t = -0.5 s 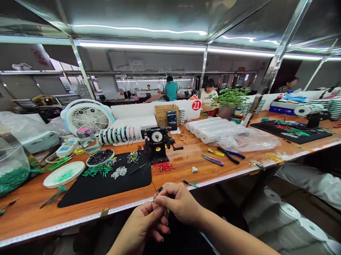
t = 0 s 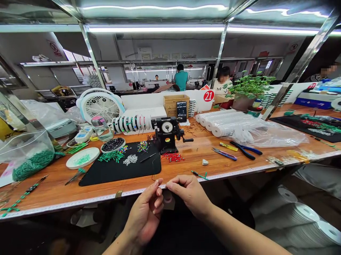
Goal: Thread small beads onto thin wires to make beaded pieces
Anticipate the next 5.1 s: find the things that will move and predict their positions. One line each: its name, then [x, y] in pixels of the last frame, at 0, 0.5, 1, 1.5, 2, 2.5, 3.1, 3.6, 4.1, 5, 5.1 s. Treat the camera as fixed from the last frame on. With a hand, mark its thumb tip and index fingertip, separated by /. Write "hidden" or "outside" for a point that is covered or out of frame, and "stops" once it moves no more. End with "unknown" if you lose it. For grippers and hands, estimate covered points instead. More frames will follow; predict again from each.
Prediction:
thin black wire with beads: [161, 186] [161, 188] [162, 188] [163, 188] [172, 175] [174, 178] [168, 186] [172, 179] [170, 175] [168, 177] [168, 178]
left hand: [157, 183]/[161, 181] [158, 184]/[162, 184] [161, 184]/[163, 185] [162, 184]/[164, 187] [171, 170]/[174, 170] [174, 176]/[175, 176] [168, 185]/[169, 191] [171, 173]/[171, 179] [177, 172]/[177, 178] [157, 170]/[161, 172] [156, 170]/[161, 174]
right hand: [168, 185]/[165, 191] [167, 192]/[162, 197] [168, 191]/[161, 197] [168, 191]/[162, 198] [176, 173]/[175, 182] [176, 174]/[175, 181] [175, 183]/[173, 185] [180, 174]/[179, 176] [180, 175]/[180, 178] [180, 178]/[182, 183] [180, 178]/[182, 184]

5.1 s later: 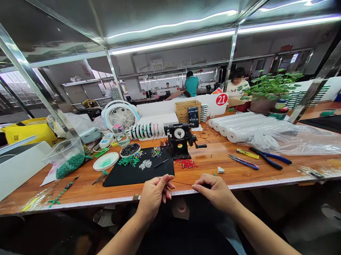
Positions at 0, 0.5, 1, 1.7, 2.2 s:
thin black wire with beads: [182, 183] [182, 182] [187, 187] [199, 191] [199, 182]
left hand: [170, 174]/[174, 179] [166, 173]/[172, 178] [180, 183]/[184, 197] [171, 180]/[172, 182] [182, 150]/[179, 152]
right hand: [194, 184]/[196, 190] [195, 184]/[193, 185] [190, 190]/[191, 197] [203, 195]/[204, 202] [202, 188]/[203, 194]

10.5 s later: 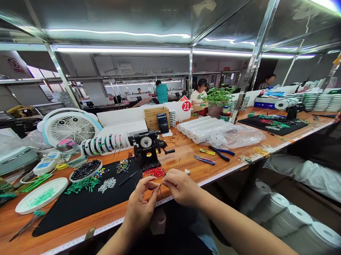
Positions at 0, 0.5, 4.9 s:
thin black wire with beads: [160, 187] [162, 185] [165, 200]
left hand: [157, 188]/[154, 178] [158, 189]/[156, 178] [167, 209]/[164, 216]
right hand: [166, 182]/[165, 188] [167, 183]/[162, 187] [167, 199]/[163, 201]

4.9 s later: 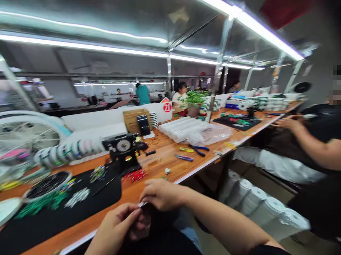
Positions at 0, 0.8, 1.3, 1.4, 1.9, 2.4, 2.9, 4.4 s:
thin black wire with beads: [143, 204] [140, 209] [139, 212] [135, 212] [128, 203] [127, 199] [112, 196] [119, 204]
left hand: [144, 212]/[143, 221] [142, 227]/[142, 233] [138, 230]/[139, 234] [135, 223]/[136, 229] [126, 210]/[126, 213] [123, 207]/[122, 209] [116, 203]/[117, 208] [117, 207]/[112, 216]
right hand: [145, 203]/[141, 205] [137, 200]/[134, 195] [124, 244]/[116, 246] [131, 245]/[123, 252] [130, 252]/[122, 247] [131, 201]/[129, 196] [121, 201]/[115, 206] [126, 202]/[126, 211]

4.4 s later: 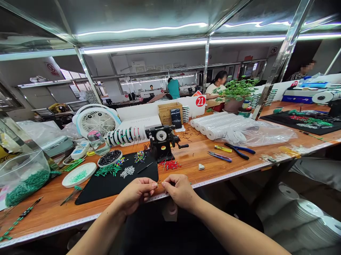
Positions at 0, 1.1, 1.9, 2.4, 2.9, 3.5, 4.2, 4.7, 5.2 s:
thin black wire with beads: [159, 183] [153, 169] [152, 173] [153, 172] [151, 170] [150, 181] [147, 180] [149, 172] [148, 179]
left hand: [158, 185]/[154, 191] [152, 177]/[159, 177] [152, 178]/[155, 182] [151, 175]/[152, 178] [149, 180]/[155, 180] [148, 176]/[149, 179] [147, 175]/[147, 179] [146, 184]/[154, 180] [145, 176]/[144, 182]
right hand: [164, 182]/[164, 190] [157, 165]/[155, 170] [159, 179]/[152, 182] [156, 170]/[157, 169] [155, 169]/[152, 172] [153, 185]/[154, 189] [149, 179]/[154, 179] [151, 167]/[150, 170] [148, 187]/[149, 190]

